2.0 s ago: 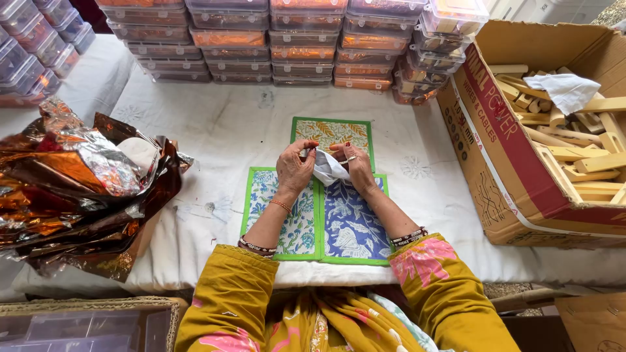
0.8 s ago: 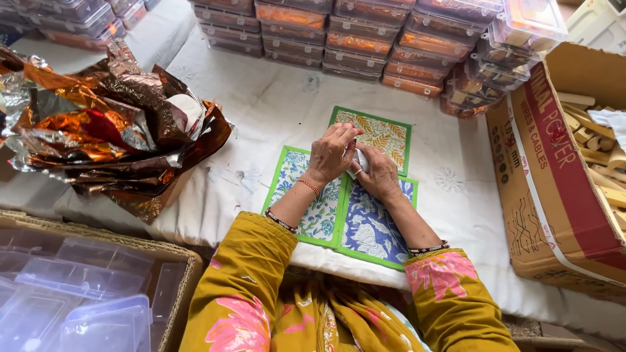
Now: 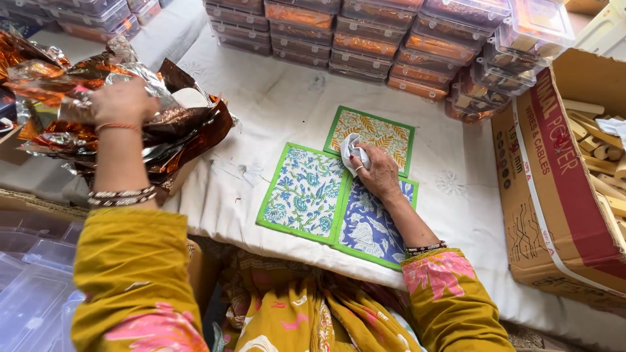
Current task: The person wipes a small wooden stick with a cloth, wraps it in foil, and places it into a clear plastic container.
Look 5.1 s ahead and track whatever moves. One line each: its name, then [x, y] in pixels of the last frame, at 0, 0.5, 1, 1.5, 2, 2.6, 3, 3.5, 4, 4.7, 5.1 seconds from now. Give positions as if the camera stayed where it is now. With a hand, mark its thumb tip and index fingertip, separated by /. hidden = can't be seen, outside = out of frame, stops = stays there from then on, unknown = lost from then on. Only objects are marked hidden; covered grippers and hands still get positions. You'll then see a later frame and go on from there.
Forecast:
white wiping cloth: [353, 154] [352, 151] [356, 149] [366, 141] [378, 132] stops
crumpled copper foil sheets: [112, 119] [101, 114] [150, 117] stops
left hand: [161, 104]/[141, 95] [161, 110]/[133, 96] [251, 131]/[251, 95] [375, 165]/[376, 140] [366, 139]/[369, 130] [371, 157]/[367, 153] [359, 132]/[366, 133] [369, 147]/[355, 118] [375, 162]/[371, 162] [373, 163]/[373, 160] [374, 155]/[375, 156]
right hand: [352, 159]/[358, 148] [352, 157]/[358, 145] [353, 156]/[358, 145] [358, 154]/[367, 145] [345, 173]/[342, 151] [349, 171]/[344, 150] [343, 169]/[347, 145] [435, 135]/[388, 116] [433, 138]/[381, 116] stops

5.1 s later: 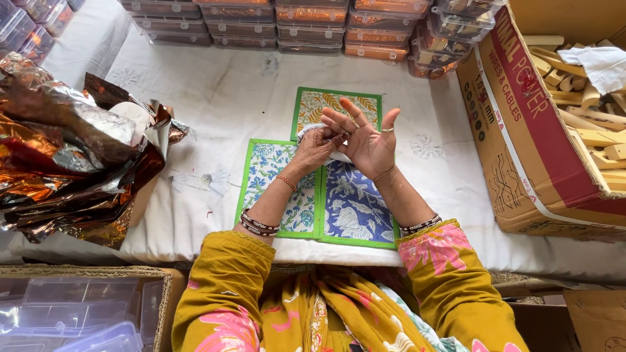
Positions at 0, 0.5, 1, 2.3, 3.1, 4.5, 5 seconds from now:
left hand: [344, 138]/[346, 138] [317, 111]/[331, 111] [334, 126]/[327, 108] [333, 137]/[338, 113] [356, 150]/[330, 96] [343, 139]/[340, 123] [343, 143]/[341, 128]
right hand: [400, 111]/[341, 99] [369, 131]/[336, 105] [311, 168]/[308, 138] [316, 160]/[312, 134] [323, 146]/[330, 112] [563, 56]/[586, 29] [591, 118]/[586, 95]

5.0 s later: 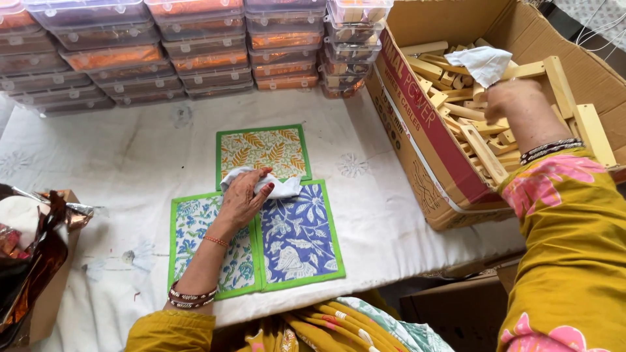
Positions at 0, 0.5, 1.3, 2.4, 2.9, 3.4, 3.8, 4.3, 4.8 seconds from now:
white wiping cloth: [269, 184] [269, 184] [269, 184] [269, 184] [269, 184] [269, 184] [247, 185] [260, 150] [287, 143]
grooved wooden stick: hidden hidden hidden [520, 17] [277, 153] [262, 158] [226, 138] [226, 144] [266, 172]
grooved wooden stick: hidden hidden hidden outside [226, 157] [212, 165] [217, 170] stops
left hand: [272, 186]/[269, 169] [274, 186]/[271, 170] [276, 190]/[273, 175] [259, 170]/[259, 166] [226, 165]/[214, 146] [247, 176]/[241, 157] [223, 157]/[217, 149] [211, 155]/[225, 152] [254, 162]/[270, 168]
right hand: [488, 116]/[481, 96] [495, 137]/[492, 129] [498, 122]/[509, 113] [545, 30]/[541, 24] [292, 152]/[284, 141] [285, 155]/[278, 140] [248, 188]/[246, 170] [264, 165]/[259, 159] [283, 144]/[284, 140]

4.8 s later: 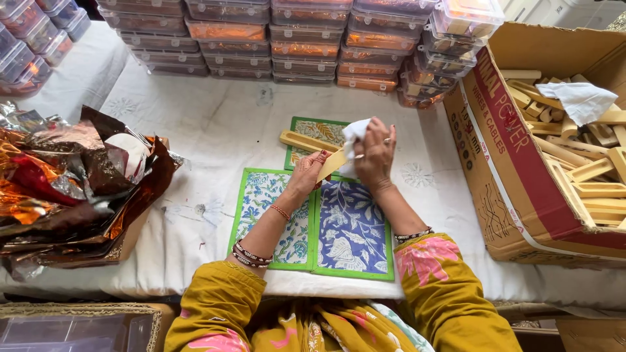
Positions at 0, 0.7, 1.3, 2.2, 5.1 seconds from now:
white wiping cloth: [354, 140] [339, 142] [352, 150] [360, 147] [360, 147]
grooved wooden stick: [333, 162] [329, 160] [292, 135] [302, 136] [306, 136]
left hand: [324, 150]/[336, 160] [326, 158]/[328, 156] [285, 139]/[277, 128] [302, 149]/[296, 137] [303, 150]/[299, 137]
right hand: [356, 139]/[357, 136] [348, 150]/[344, 143] [334, 150]/[335, 138] [497, 340]/[496, 335] [443, 330]/[432, 326]

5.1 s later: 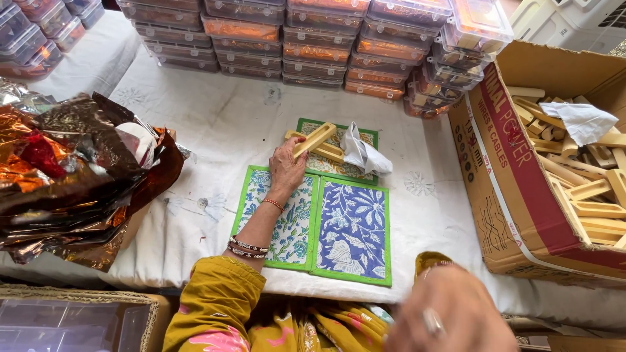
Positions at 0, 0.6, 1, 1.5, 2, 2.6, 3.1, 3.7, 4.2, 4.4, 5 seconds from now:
white wiping cloth: [363, 154] [363, 154] [363, 154] [372, 149] [384, 135] [357, 162] [328, 167] [349, 159] [362, 154] [338, 173] [345, 154]
grooved wooden stick: [313, 140] [283, 127] [303, 145] [306, 148] stops
grooved wooden stick: [318, 148] [316, 142] [345, 122] [335, 159] [341, 164] [330, 169] [344, 163] [337, 169] [336, 164] [344, 160] [331, 162]
left hand: [306, 152]/[303, 139] [282, 138]/[275, 129] [298, 155]/[294, 135] [321, 169]/[320, 153] [331, 175]/[326, 152] [335, 171]/[335, 165] [309, 148]/[311, 134] [331, 160]/[328, 150] [328, 171]/[323, 148] [323, 166]/[321, 158] [314, 172]/[322, 140]
right hand: [443, 345]/[431, 340] [331, 153]/[333, 140] [361, 139]/[364, 125] [357, 151]/[363, 137] [384, 143]/[385, 132] [355, 158]/[364, 144] [323, 178]/[327, 153] [341, 160]/[343, 144] [366, 155]/[364, 138] [340, 166]/[335, 153] [357, 153]/[352, 139]

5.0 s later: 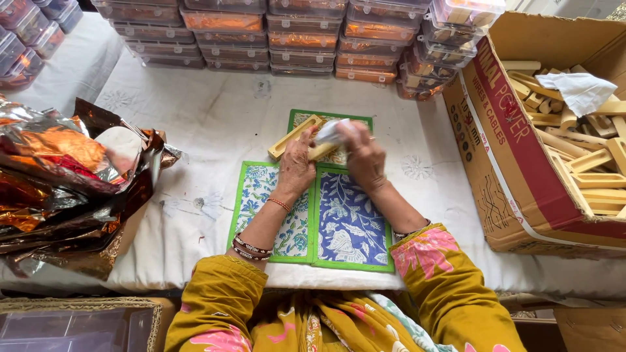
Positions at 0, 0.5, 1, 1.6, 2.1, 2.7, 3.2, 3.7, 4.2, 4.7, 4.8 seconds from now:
white wiping cloth: [334, 132] [363, 126] [337, 140] [322, 150] [365, 121] [352, 130] [321, 148] [324, 144] [359, 124] [359, 117] [338, 127]
grooved wooden stick: [294, 136] [294, 136] [294, 136] [294, 136] [294, 136] [294, 136] [294, 136] [294, 136] [302, 131] [323, 132] [327, 145]
grooved wooden stick: [326, 149] [332, 144] [331, 148] [342, 144] [337, 146] [334, 145] [341, 141] [336, 142] [334, 145] [333, 143] [328, 151]
left hand: [309, 160]/[315, 127] [314, 162]/[315, 127] [317, 161]/[316, 131] [316, 159]/[316, 146] [323, 166]/[320, 146] [318, 151]/[313, 149] [316, 158]/[315, 146] [322, 163]/[313, 144] [315, 154]/[306, 136] [312, 150]/[305, 124] [321, 157]/[314, 127]
right hand: [351, 138]/[345, 124] [371, 139]/[362, 125] [349, 148]/[337, 137] [339, 158]/[327, 145] [375, 135]/[371, 118] [366, 144]/[357, 128] [341, 160]/[327, 142] [335, 151]/[336, 135] [368, 141]/[367, 128] [367, 128]/[368, 117] [348, 137]/[350, 123]

